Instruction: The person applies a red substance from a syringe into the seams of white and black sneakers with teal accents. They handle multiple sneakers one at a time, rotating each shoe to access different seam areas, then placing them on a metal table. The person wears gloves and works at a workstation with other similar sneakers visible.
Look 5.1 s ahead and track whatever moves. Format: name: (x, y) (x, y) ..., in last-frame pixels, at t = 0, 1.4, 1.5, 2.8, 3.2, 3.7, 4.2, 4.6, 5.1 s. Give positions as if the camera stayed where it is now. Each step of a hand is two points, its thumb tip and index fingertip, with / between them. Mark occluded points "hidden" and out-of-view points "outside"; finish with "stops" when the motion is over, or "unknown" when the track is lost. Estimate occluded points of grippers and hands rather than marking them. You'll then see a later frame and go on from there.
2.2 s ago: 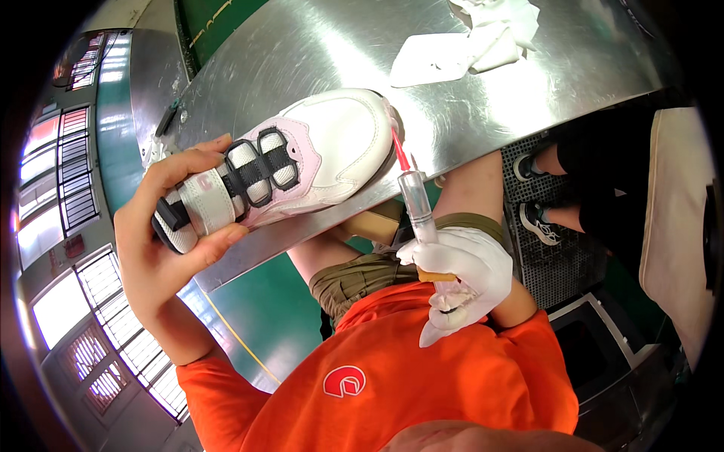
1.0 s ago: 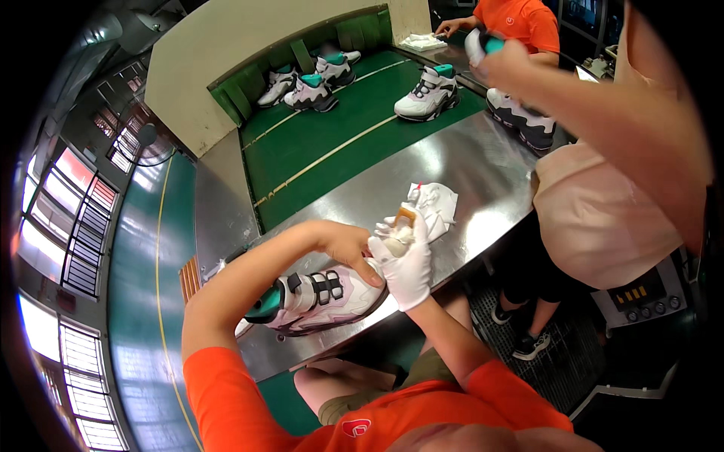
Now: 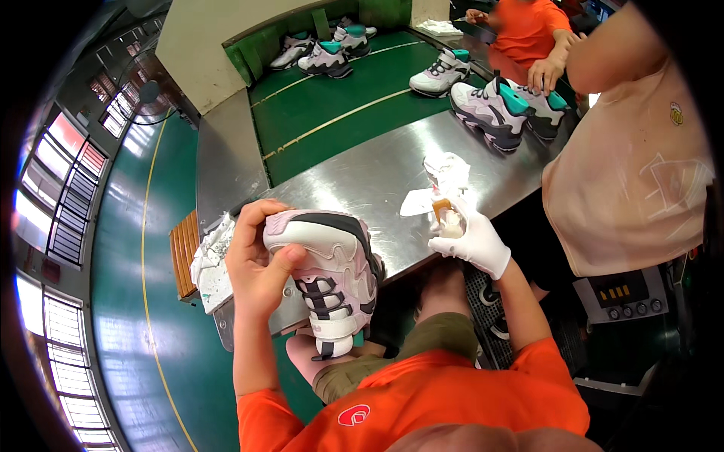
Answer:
syringe with red nozzle: (439, 198) (403, 203) (400, 203) (368, 202) (372, 204) (417, 166) (437, 207) (454, 177) (439, 176)
white, pink and black sneaker with teal insert: (330, 277) (338, 264) (338, 263) (323, 257) (328, 261) (302, 276) (281, 278) (311, 269) (322, 236)
left hand: (305, 248)/(281, 208) (331, 237)/(310, 189) (332, 237)/(311, 189) (262, 220)/(259, 197) (258, 219)/(257, 200) (240, 224)/(249, 207) (207, 232)/(211, 212) (245, 231)/(237, 207) (269, 183)/(266, 177)
right hand: (431, 243)/(432, 204) (580, 249)/(510, 215) (582, 245)/(501, 212) (487, 219)/(411, 184) (472, 227)/(403, 184) (390, 270)/(402, 192) (419, 256)/(435, 223) (424, 225)/(438, 186) (409, 232)/(429, 187)

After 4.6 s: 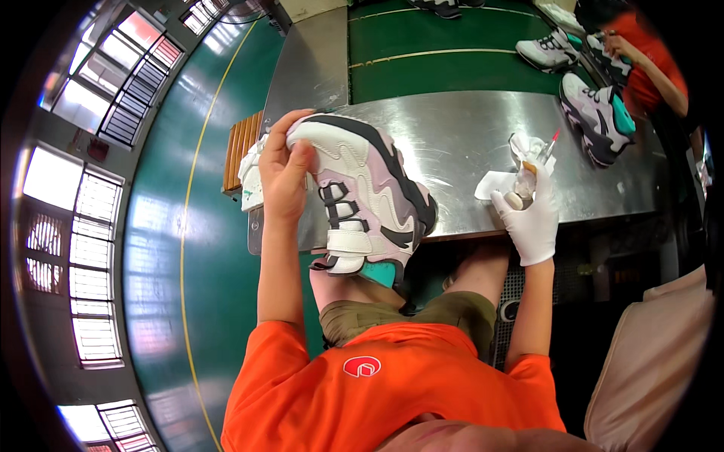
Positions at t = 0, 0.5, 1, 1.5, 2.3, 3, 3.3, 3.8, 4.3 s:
syringe with red nozzle: (540, 162) (526, 154) (512, 196) (505, 192) (497, 191) (500, 192) (499, 190) (499, 187) (512, 173)
white, pink and black sneaker with teal insert: (364, 198) (387, 169) (403, 161) (384, 163) stops
left hand: (307, 138)/(306, 112) (347, 98)/(345, 93) (358, 142)/(352, 128) (360, 194)/(361, 182) (349, 196)/(350, 190) (341, 195)/(343, 191) (336, 193)/(341, 188) (333, 96)/(340, 92) (507, 55)/(498, 46)
right hand: (494, 197)/(520, 164) (477, 198)/(512, 160) (495, 230)/(510, 195) (489, 224)/(508, 194) (458, 229)/(491, 195) (456, 233)/(488, 199) (455, 234)/(488, 198) (457, 238)/(491, 193) (474, 221)/(503, 180)

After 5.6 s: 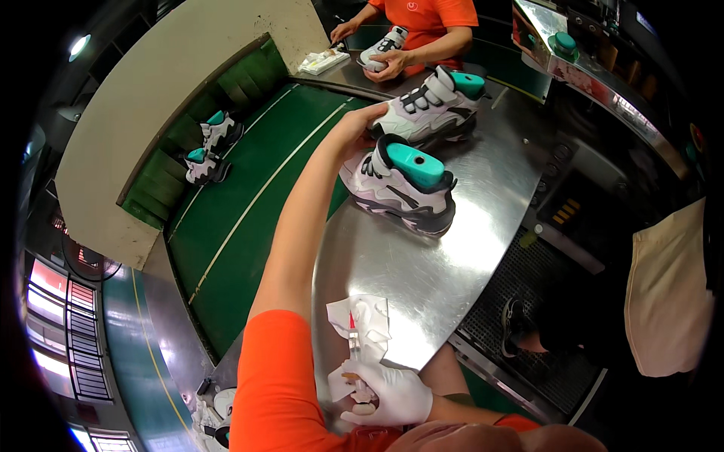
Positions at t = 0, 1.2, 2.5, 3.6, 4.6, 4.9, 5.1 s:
syringe with red nozzle: (354, 346) (361, 346) (360, 364) (366, 356) (334, 375) (338, 364) (345, 364)
white, pink and black sneaker with teal insert: (224, 407) (260, 423) (452, 125) stops
white, pink and black sneaker with teal insert: (430, 108) hidden (461, 90) stops
white, pink and black sneaker with teal insert: (399, 186) (399, 186) (399, 186) outside outside outside (261, 419)
left hand: (387, 106)/(395, 118) (267, 440)/(248, 413) (406, 121)/(388, 127) unknown
right hand: (348, 414)/(347, 370) (364, 391)/(352, 359) (349, 401)/(349, 387) (340, 369)/(361, 349) (320, 396)/(332, 374) (323, 382)/(329, 365) (333, 397)/(333, 370)

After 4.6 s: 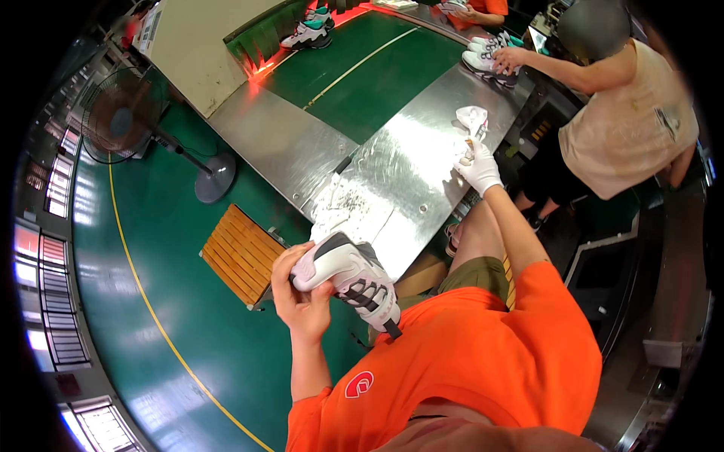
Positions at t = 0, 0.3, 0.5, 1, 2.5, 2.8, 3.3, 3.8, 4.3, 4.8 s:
syringe with red nozzle: (471, 136) (459, 144) (461, 146) (464, 140) (470, 146) (473, 148) (479, 151) (478, 148) (478, 150) (482, 142)
white, pink and black sneaker with teal insert: (348, 280) (413, 177) (425, 150) (457, 139) stops
white, pink and black sneaker with teal insert: (489, 67) (489, 67) (489, 67) (489, 67) (489, 67) (496, 71) (485, 102) stops
left hand: (329, 283)/(297, 251) (372, 173)/(352, 160) (389, 135)/(379, 131) (420, 129)/(406, 131) (481, 67)/(499, 48) (490, 74)/(507, 61) (501, 99)/(496, 81) (468, 37)/(456, 38) (475, 42)/(462, 49) (449, 44)/(440, 56)
right hand: (453, 161)/(465, 140) (443, 163)/(453, 145) (449, 175)/(455, 148) (453, 173)/(460, 144) (487, 173)/(471, 150) (490, 174)/(475, 153) (497, 184)/(480, 160) (502, 173)/(482, 153) (505, 170)/(482, 157) (510, 168)/(486, 148)

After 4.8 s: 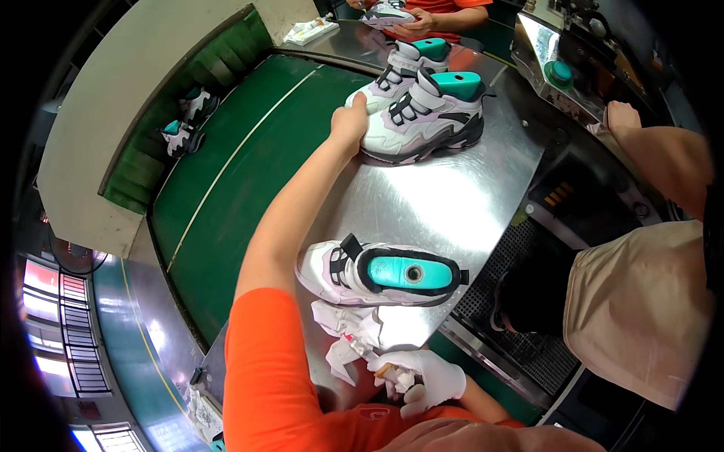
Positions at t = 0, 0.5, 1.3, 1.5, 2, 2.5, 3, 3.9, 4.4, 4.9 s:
syringe with red nozzle: (366, 354) (370, 352) (378, 351) (374, 352) (372, 353) (371, 355) (372, 356) (371, 349) (362, 346) (360, 391)
white, pink and black sneaker with teal insert: (424, 122) (424, 122) (424, 122) (424, 122) (417, 113) (355, 97) (351, 107) (356, 88) stops
white, pink and black sneaker with teal insert: (398, 76) (379, 83) (308, 107) stops
white, pink and black sneaker with teal insert: (379, 272) (379, 272) (379, 272) (379, 272) (379, 272) (379, 272) (379, 272) (379, 272) (382, 270) (360, 286)
left hand: (362, 93)/(359, 114) (351, 101)/(359, 115) (297, 122)/(302, 134) (302, 113)/(286, 117) (423, 124)/(393, 95) (362, 104)/(334, 94) (341, 137)/(303, 113) (348, 156)/(339, 131) (365, 291)/(365, 229) outside/(218, 424)
right hand: (400, 414)/(370, 367) (402, 412)/(373, 367) (412, 411)/(383, 364) (405, 412)/(377, 366) (404, 414)/(373, 367) (407, 416)/(372, 367) (410, 416)/(376, 367) (396, 406)/(376, 360) (383, 393)/(366, 338) (389, 434)/(370, 392)

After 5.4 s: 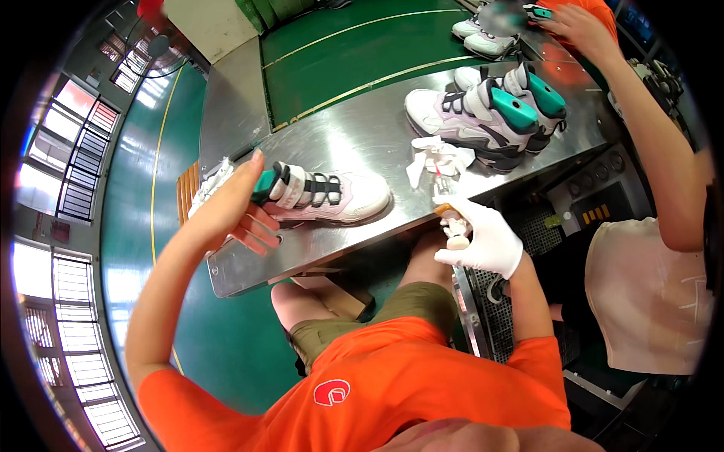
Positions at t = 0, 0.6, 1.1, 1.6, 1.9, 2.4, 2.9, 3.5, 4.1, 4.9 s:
syringe with red nozzle: (442, 195) (455, 187) (457, 184) (440, 176) (446, 174) (438, 176) (383, 182) (375, 183) (375, 187) (449, 219)
white, pink and black sneaker with teal insert: (320, 195) (324, 185) (314, 191) (309, 212) (304, 226) (304, 222) (302, 218) (300, 215) (304, 213) (312, 213)
left hand: (260, 154)/(266, 183) (337, 159)/(318, 106) (286, 127)/(341, 115) (285, 240)/(307, 223) (297, 261)/(298, 254) (299, 249)/(303, 245) (301, 246)/(302, 241) stops
right hand: (442, 257)/(442, 200) (446, 249)/(452, 197) (453, 244)/(453, 185) (448, 229)/(445, 182) (460, 224)/(452, 176) (459, 181)/(456, 171) (478, 141)/(405, 167) (469, 136)/(390, 176) (441, 128)/(395, 187) (511, 186)/(496, 189)

